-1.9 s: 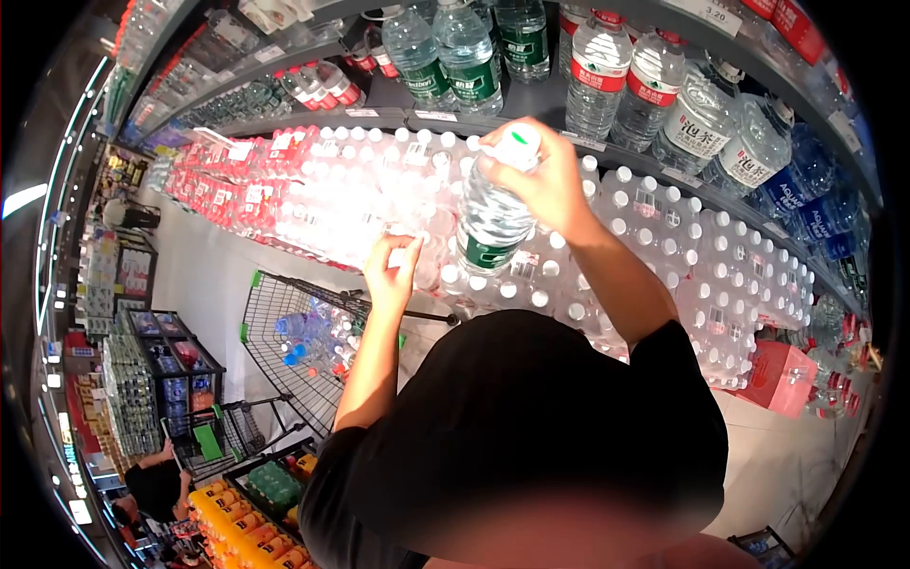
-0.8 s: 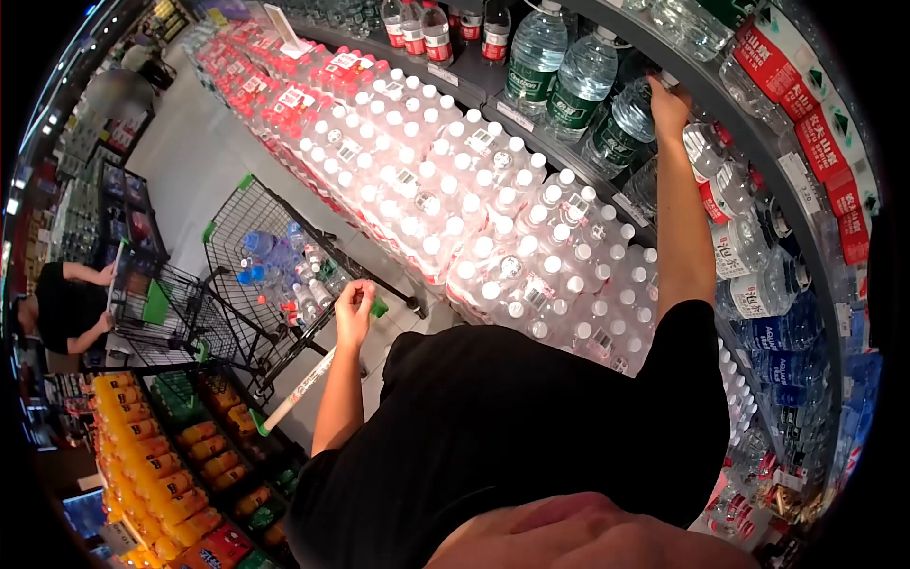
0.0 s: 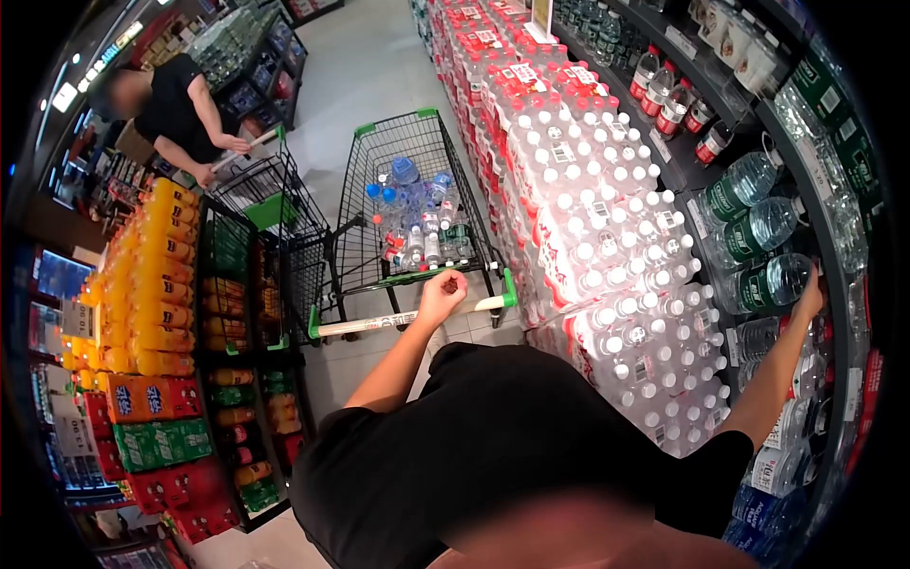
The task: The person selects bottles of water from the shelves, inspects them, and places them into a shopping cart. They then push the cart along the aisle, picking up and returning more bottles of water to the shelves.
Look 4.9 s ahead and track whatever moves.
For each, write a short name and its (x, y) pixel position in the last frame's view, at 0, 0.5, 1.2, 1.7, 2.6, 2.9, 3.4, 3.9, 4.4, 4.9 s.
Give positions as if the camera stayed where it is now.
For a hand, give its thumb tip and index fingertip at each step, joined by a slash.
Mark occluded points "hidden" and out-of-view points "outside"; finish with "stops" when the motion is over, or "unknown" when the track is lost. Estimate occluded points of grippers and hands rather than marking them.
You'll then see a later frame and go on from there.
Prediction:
black wire shopping cart with green trim: (408, 213) (408, 213) (397, 223) (395, 221) (410, 219) (407, 210) (391, 167) (376, 150) (377, 149) (390, 141)
small red-capped water bottle: hidden hidden (420, 262) (420, 262) (420, 262) (420, 262) (420, 262) (420, 262) (420, 262) (387, 201)
left hand: (464, 286)/(463, 282) (403, 262)/(408, 278) (392, 273)/(392, 270) (392, 276)/(384, 290) (405, 291)/(395, 297) (401, 279)/(390, 292) (388, 221)/(383, 240) (378, 194)/(372, 205) (385, 211)/(389, 206) (397, 214)/(396, 203)
right hand: (814, 259)/(816, 260) (654, 258)/(661, 250) (470, 324)/(473, 277) (467, 316)/(458, 276) (477, 322)/(479, 318) (473, 304)/(476, 304) (454, 236)/(456, 232) (440, 208)/(443, 202) (448, 205)/(449, 200) (451, 202)/(452, 197)

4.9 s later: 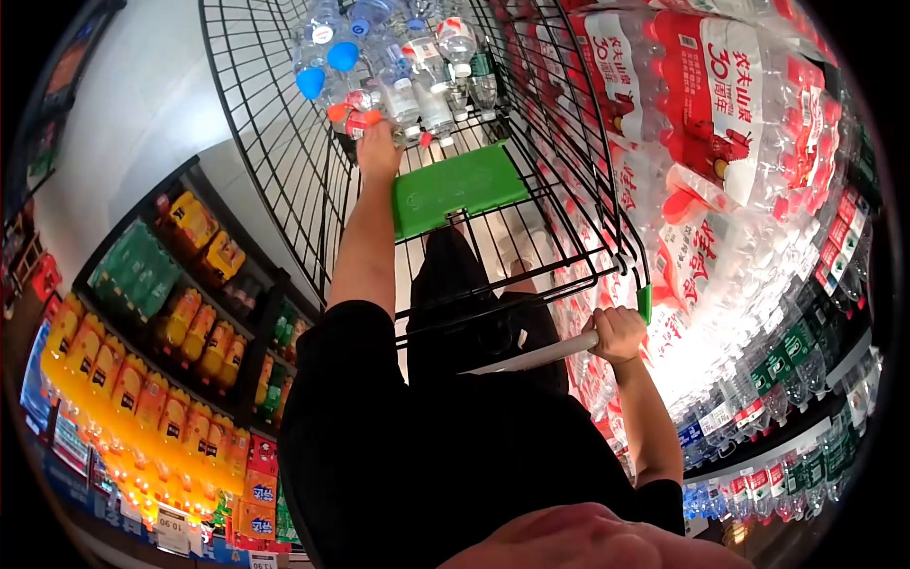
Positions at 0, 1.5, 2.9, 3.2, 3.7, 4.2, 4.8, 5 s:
black wire shopping cart with green trim: (405, 92) (405, 80) (413, 70) stops
small red-capped water bottle: (367, 124) (378, 212) (755, 468) (755, 490) (767, 461) (810, 374) (832, 298) (831, 287)
left hand: (398, 151)/(388, 127) (408, 218)/(382, 178) (773, 480)/(783, 445) (774, 503)/(793, 452) (762, 453)/(794, 436) (726, 408)/(729, 401) (605, 349)/(596, 330) (608, 342)/(599, 328)
right hand: (595, 319)/(601, 319) (604, 330)/(614, 332) (719, 443)/(737, 414) (757, 436)/(716, 475) (728, 448)/(773, 414) (806, 357)/(820, 365) (825, 289)/(830, 287) (822, 276)/(830, 277)

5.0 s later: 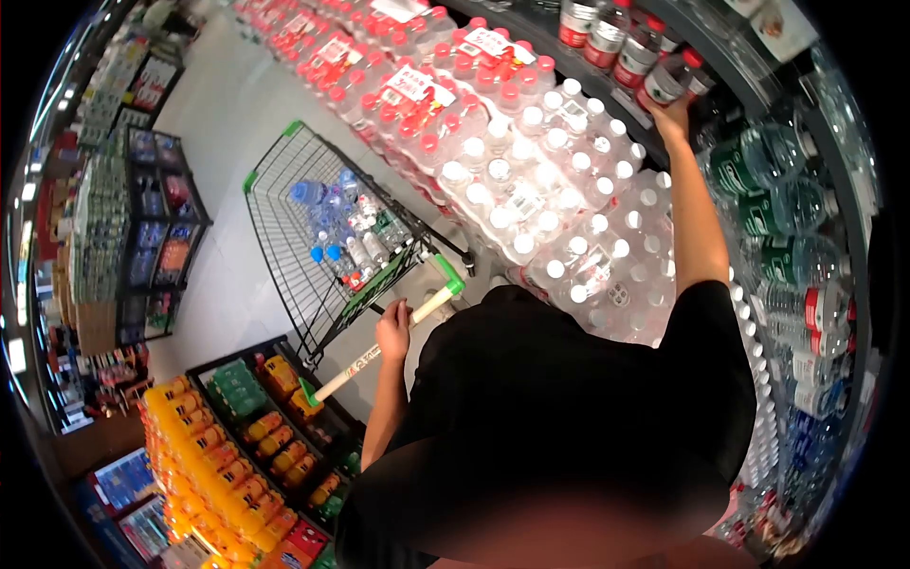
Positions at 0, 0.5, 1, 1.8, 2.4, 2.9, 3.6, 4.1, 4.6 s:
small red-capped water bottle: hidden (353, 281) (353, 281) (349, 279) (343, 282) (333, 286) (380, 297) (338, 362) (329, 404)
left hand: (403, 303)/(405, 301) (362, 313)/(361, 312) (342, 298)/(342, 299) (352, 282)/(352, 279) (347, 290)/(338, 292) (331, 295)/(335, 302) (385, 340)/(409, 316) (322, 401)/(373, 383) (339, 452)/(347, 422)
right hand: (641, 92)/(674, 79) (570, 136)/(566, 132) (486, 148)/(496, 153) (457, 153)/(478, 129) (458, 154)/(468, 136) (455, 159)/(466, 135) (371, 305)/(359, 259) (317, 348)/(303, 323) (293, 391)/(295, 373)

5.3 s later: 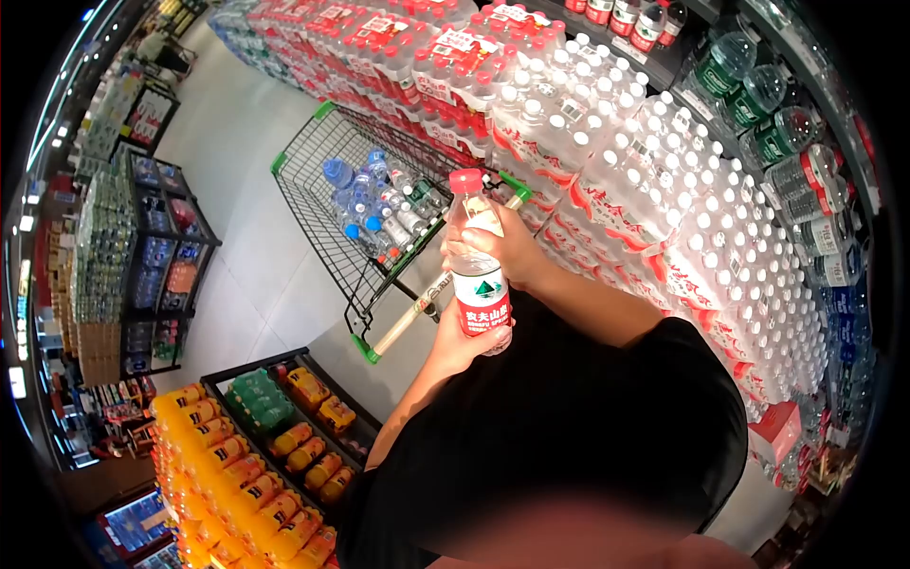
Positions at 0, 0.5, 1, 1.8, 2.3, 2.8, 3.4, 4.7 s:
small red-capped water bottle: (479, 267) (545, 162) (684, 46) (671, 41) stops
left hand: (506, 328)/(494, 292) (553, 201)/(524, 168) (508, 173)/(508, 174) (476, 182)/(457, 163) (454, 231)/(431, 234) (388, 244)/(383, 258) (385, 257)/(381, 267) (404, 284)/(401, 292)
right hand: (461, 234)/(449, 217) (570, 133)/(567, 107) (675, 29)/(695, 25) (665, 17)/(689, 19) (571, 64)/(570, 72) (470, 221)/(471, 209) (473, 251)/(466, 234) (556, 221)/(550, 222)

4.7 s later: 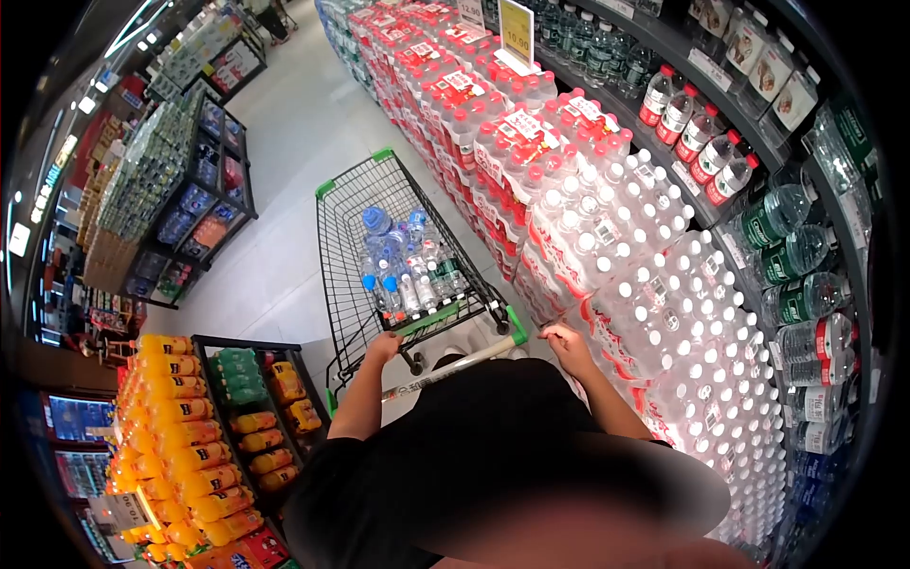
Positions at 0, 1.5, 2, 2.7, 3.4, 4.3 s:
black wire shopping cart with green trim: (395, 263) (381, 249) (359, 215) (360, 180) stops
small green-label water bottle: (449, 270) (449, 270) (449, 270) (449, 270) (400, 189) (372, 133)
left hand: (401, 337)/(396, 341) (386, 321)/(381, 323) (363, 265)/(359, 266) (429, 227)/(425, 222) (401, 189)/(403, 189) (310, 108)/(332, 111)
right hand: (550, 337)/(545, 336) (489, 306)/(504, 277) (462, 251)/(464, 241) (443, 224)/(445, 216) (452, 210)/(453, 200) (412, 123)/(389, 145)

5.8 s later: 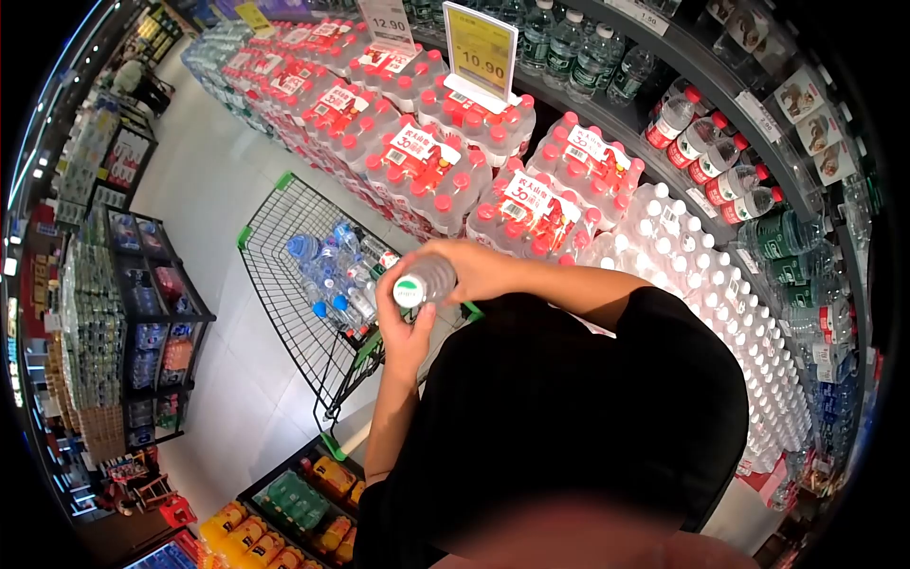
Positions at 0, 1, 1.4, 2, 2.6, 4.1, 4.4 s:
black wire shopping cart with green trim: (320, 284) (320, 284) (320, 284) (320, 284) (337, 310) (330, 304) (327, 299)
small green-label water bottle: (427, 280) (628, 76) (628, 76) hidden hidden hidden hidden
left hand: (431, 301)/(402, 264) (429, 323)/(411, 311) (432, 324)/(413, 311) (418, 327)/(408, 321) (410, 332)/(408, 325) (429, 339)/(431, 341) (440, 364)/(437, 362)
right hand: (444, 306)/(416, 259) (597, 82)/(626, 75) (597, 85)/(637, 80) (501, 177)/(501, 160) (428, 184)/(419, 157) stops

